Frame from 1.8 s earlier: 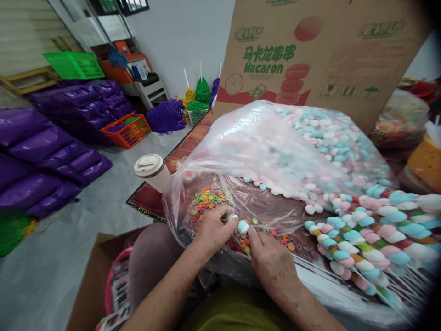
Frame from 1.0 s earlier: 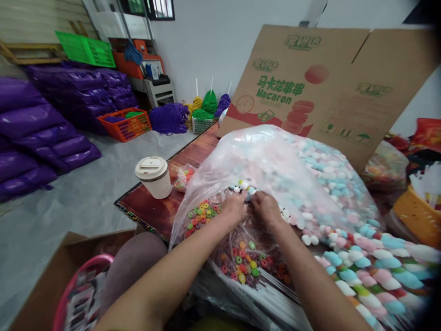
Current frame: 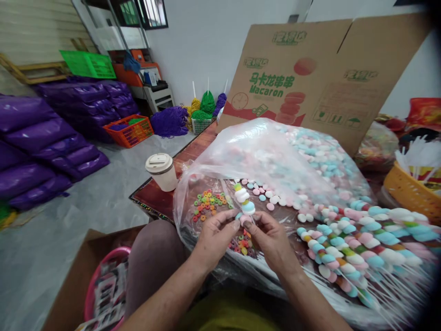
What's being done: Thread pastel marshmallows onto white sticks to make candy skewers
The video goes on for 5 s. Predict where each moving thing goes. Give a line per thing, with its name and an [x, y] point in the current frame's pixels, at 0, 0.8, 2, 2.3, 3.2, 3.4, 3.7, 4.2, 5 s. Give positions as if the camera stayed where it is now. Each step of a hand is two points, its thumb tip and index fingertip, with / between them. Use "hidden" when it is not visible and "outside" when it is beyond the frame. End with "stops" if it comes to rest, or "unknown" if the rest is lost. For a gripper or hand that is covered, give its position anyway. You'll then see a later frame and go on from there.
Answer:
marshmallow skewer: [245, 201] [243, 228] [241, 229] [237, 228] [240, 231] [357, 218] hidden hidden hidden
bundle of white sticks: [314, 279] [314, 279] [314, 279] [314, 279] [314, 279] [314, 279] [314, 279] [314, 279] [285, 270]
left hand: [244, 223]/[244, 213] [230, 215]/[225, 208] [226, 224]/[231, 214] [228, 226]/[234, 216] [245, 233]/[243, 220] [246, 209]/[241, 201] [244, 210]/[243, 209] [258, 188]/[255, 185] [263, 271]/[271, 254]
right hand: [246, 222]/[245, 222] [260, 249]/[259, 258] [255, 255]/[246, 242] [249, 251]/[242, 253] unknown

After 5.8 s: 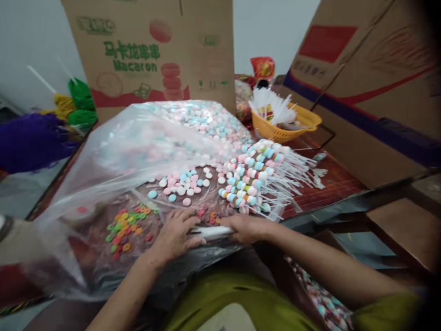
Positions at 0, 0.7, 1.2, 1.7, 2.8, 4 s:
bundle of white sticks: [215, 233] [223, 189] [225, 184] [181, 206] [198, 222] [198, 222]
left hand: [199, 240]/[198, 225] [182, 262]/[177, 271] [213, 235]/[213, 235] [189, 241]/[192, 244] [121, 258]/[127, 254] [144, 249]/[148, 242]
right hand: [233, 239]/[224, 237] [227, 209]/[224, 206] [224, 194]/[222, 192] [194, 218]/[188, 213] [204, 196]/[204, 199] [194, 290]/[209, 304]

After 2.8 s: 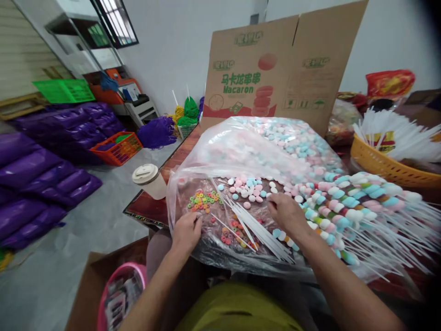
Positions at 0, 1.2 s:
left hand: [198, 220]/[201, 219] [210, 222]/[212, 219]
right hand: [271, 204]/[269, 208] [263, 271]/[270, 295]

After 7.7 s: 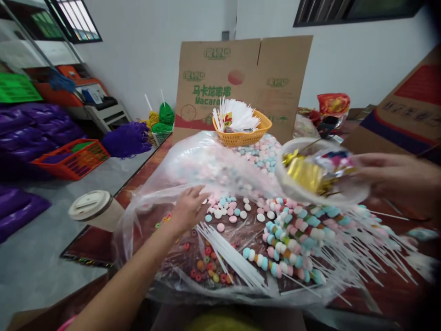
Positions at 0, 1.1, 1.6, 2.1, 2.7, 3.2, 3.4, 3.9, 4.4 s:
gold twist tie pack with red label: hidden [195, 206] [253, 161] [313, 180] stops
stack of printed clear wrappers: hidden hidden [192, 199] [195, 194] [193, 182] [208, 236] [208, 234] [208, 234] [203, 235]
left hand: [207, 205]/[211, 198] [180, 220]/[182, 214] [181, 222]/[181, 221] [187, 205]/[184, 204] [185, 182]/[190, 178] [196, 241]/[203, 237] [198, 234]/[206, 229] [198, 245]/[194, 229] [191, 243]/[191, 232]

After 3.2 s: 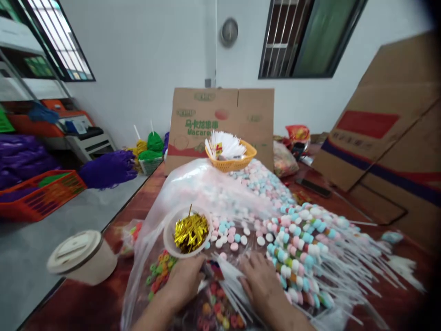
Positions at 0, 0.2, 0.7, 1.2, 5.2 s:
left hand: [200, 279]/[206, 272] [201, 270]/[209, 263] [202, 284]/[196, 265] [194, 283]/[193, 269] unknown
right hand: [246, 273]/[240, 263] [243, 269]/[240, 273] [224, 269]/[221, 263] [221, 273]/[222, 284] [191, 264]/[196, 269]

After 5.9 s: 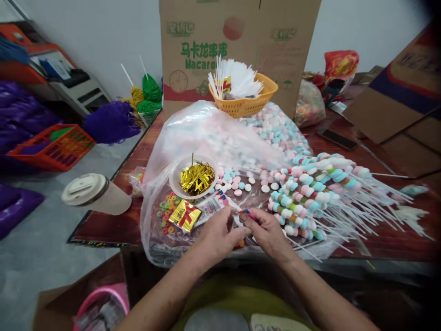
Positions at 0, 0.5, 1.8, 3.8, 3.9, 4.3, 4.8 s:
single printed clear wrapper: [241, 213] [260, 229] [249, 220] [259, 239] [262, 240] [271, 245] [255, 231]
marshmallow skewer: hidden hidden [303, 215] hidden hidden [276, 245] [264, 232]
left hand: [245, 230]/[239, 220] [257, 234]/[253, 239] [239, 224]/[236, 229] [263, 258]/[247, 241] [271, 266]/[254, 247] [276, 279]/[280, 243] [243, 238]/[239, 229]
right hand: [244, 216]/[248, 227] [271, 226]/[276, 242] [348, 246]/[332, 236] unknown

